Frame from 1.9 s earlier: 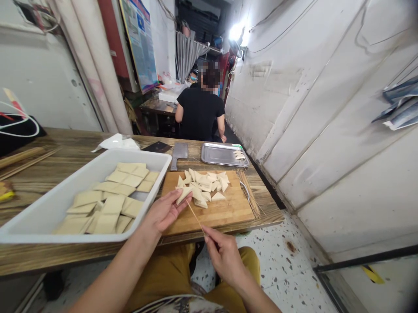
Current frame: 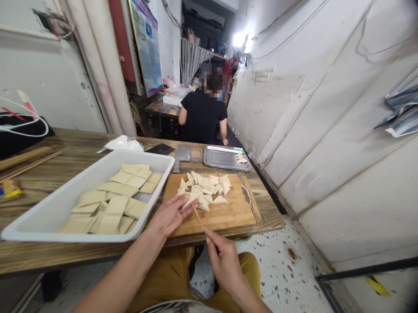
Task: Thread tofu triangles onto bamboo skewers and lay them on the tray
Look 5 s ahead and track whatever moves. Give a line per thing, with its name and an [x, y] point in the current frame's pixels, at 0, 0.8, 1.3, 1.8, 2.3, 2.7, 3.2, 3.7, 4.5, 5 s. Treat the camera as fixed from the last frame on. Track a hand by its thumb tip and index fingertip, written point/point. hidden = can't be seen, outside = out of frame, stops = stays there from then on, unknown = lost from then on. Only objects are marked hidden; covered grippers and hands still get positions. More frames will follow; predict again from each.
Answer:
bamboo skewer: [199, 218] [198, 216] [198, 217] [199, 213] [205, 210] [203, 213] [198, 215] stops
tofu triangle: [191, 199] [193, 201] [194, 204] [200, 210] [206, 213] [205, 217] [200, 221] [200, 224] stops
tofu triangle: hidden hidden hidden [182, 195] [182, 195] [183, 194] [186, 195] [188, 196] [190, 199] [192, 199]
left hand: [188, 198]/[189, 196] [189, 197]/[193, 194] [192, 199]/[193, 198] [197, 206]/[200, 205] [191, 197]/[182, 187] [186, 197]/[181, 191] [187, 198]/[187, 193] [188, 193]/[187, 191] [189, 198]/[191, 198] [189, 198]/[191, 199]
right hand: [209, 240]/[200, 229] [206, 239]/[198, 228] [206, 239]/[197, 229] [206, 235]/[198, 226] [209, 226]/[204, 227] [210, 229]/[204, 230] [206, 233]/[199, 234] [206, 237]/[200, 235] stops

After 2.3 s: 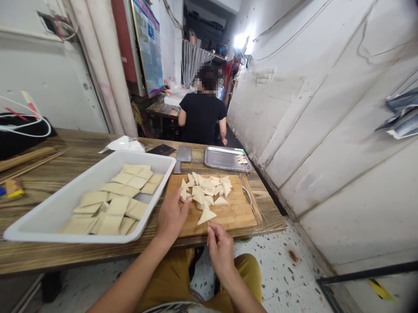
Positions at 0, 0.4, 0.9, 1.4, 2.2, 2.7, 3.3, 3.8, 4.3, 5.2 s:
bamboo skewer: [206, 211] [204, 214] [199, 217] [198, 218] [200, 219] [199, 218] [200, 219] [200, 219] [200, 219] [201, 215]
tofu triangle: [207, 215] [206, 219] [201, 223] [201, 226] [203, 227] [203, 227] [204, 228] [203, 228] [204, 227] [204, 224]
tofu triangle: [185, 196] [184, 195] [187, 196] [189, 198] [192, 200] [193, 200] [195, 202] stops
left hand: [192, 198]/[184, 188] [187, 198]/[182, 192] [188, 199]/[188, 194] [189, 194]/[188, 192] [190, 199]/[192, 199] [191, 200]/[192, 200] [195, 202]/[196, 201] stops
right hand: [210, 228]/[205, 228] [211, 231]/[205, 231] [207, 235]/[200, 235] [207, 238]/[201, 237] [209, 241]/[201, 238] [209, 240]/[201, 237] [210, 241]/[201, 238] [210, 243]/[201, 237] [210, 242]/[201, 238] [211, 238]/[202, 235]

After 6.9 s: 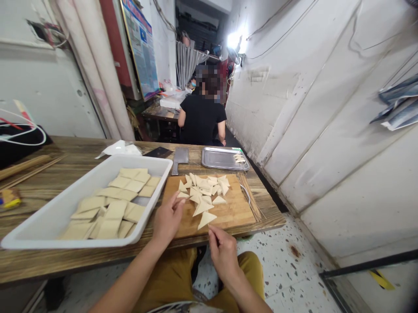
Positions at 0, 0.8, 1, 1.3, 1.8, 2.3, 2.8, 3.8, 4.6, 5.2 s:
tofu triangle: [206, 218] [211, 220] [211, 221] [204, 225] [201, 225] [202, 226] [201, 225] [203, 225] [202, 225] [203, 218]
tofu triangle: [202, 208] [207, 209] [207, 210] [200, 212] [197, 214] [197, 214] [197, 213] [200, 214] [198, 214] [201, 206]
tofu triangle: [183, 196] [183, 200] [182, 199] [189, 197] [192, 196] [191, 198] [191, 198] [194, 203] [194, 203] [196, 198]
left hand: [186, 200]/[185, 195] [187, 201]/[183, 200] [185, 200]/[181, 203] [187, 197]/[184, 195] [186, 198]/[188, 196] [189, 200]/[189, 197] [188, 198]/[189, 195] [193, 204]/[192, 200] [191, 203]/[192, 200] [198, 205]/[201, 203]
right hand: [213, 232]/[205, 227] [217, 233]/[210, 229] [217, 233]/[210, 229] [212, 238]/[204, 233] [208, 239]/[200, 234] [209, 239]/[201, 236] [208, 238]/[200, 233] [210, 238]/[201, 234] [208, 238]/[199, 239] [210, 231]/[203, 228]

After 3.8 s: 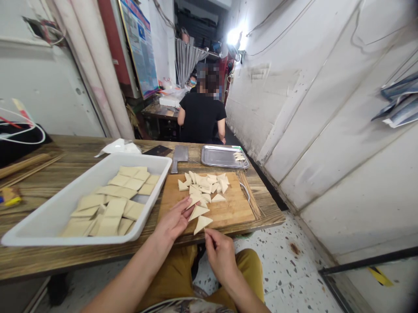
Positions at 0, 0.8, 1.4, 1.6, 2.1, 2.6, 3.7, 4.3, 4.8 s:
tofu triangle: [202, 223] [200, 223] [202, 216] [203, 216] [205, 213] [204, 214] [201, 217] stops
tofu triangle: [199, 211] [196, 211] [200, 204] [202, 204] [199, 203] [199, 203] [199, 204] [195, 206] [195, 207]
left hand: [192, 201]/[191, 198] [190, 201]/[191, 197] [197, 203]/[200, 201] [199, 205]/[202, 204] [203, 212]/[203, 211] [202, 211]/[204, 209] [197, 202]/[200, 199] [187, 192]/[191, 190] [190, 194]/[192, 192]

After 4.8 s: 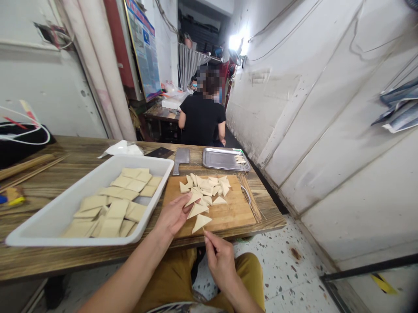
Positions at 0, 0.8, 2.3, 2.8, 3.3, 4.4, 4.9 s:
bamboo skewer: [199, 215] [200, 215] [238, 158] [238, 160] stops
tofu triangle: [201, 222] [202, 221] [238, 159] stops
tofu triangle: [197, 210] [198, 209] [236, 155] stops
tofu triangle: [193, 198] [195, 201] [233, 151] [233, 153] stops
bamboo skewer: hidden hidden hidden hidden hidden [255, 186] [236, 211]
left hand: [191, 196]/[194, 194] [194, 197]/[197, 196] [181, 204]/[181, 200] unknown
right hand: [207, 239]/[200, 233] [209, 238]/[201, 232] [238, 166]/[238, 169] unknown

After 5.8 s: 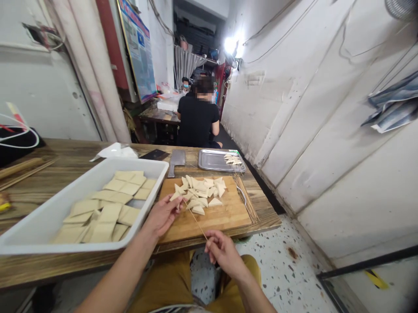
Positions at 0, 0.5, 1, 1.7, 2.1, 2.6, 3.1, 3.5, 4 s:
tofu triangle: [176, 197] [187, 201] [189, 200] [190, 202] [194, 205] [195, 204] [196, 207] stops
left hand: [185, 198]/[182, 197] [186, 199]/[186, 201] [188, 198]/[187, 199] [189, 199]/[187, 199] [192, 202]/[194, 202] [194, 201]/[198, 198] [195, 204]/[199, 202] stops
right hand: [205, 239]/[204, 235] [209, 240]/[205, 225] [211, 246]/[203, 231] [210, 246]/[202, 231] [211, 247]/[203, 233] [210, 249]/[203, 232] [210, 248]/[203, 233] [210, 251]/[202, 234] [210, 252]/[203, 234]

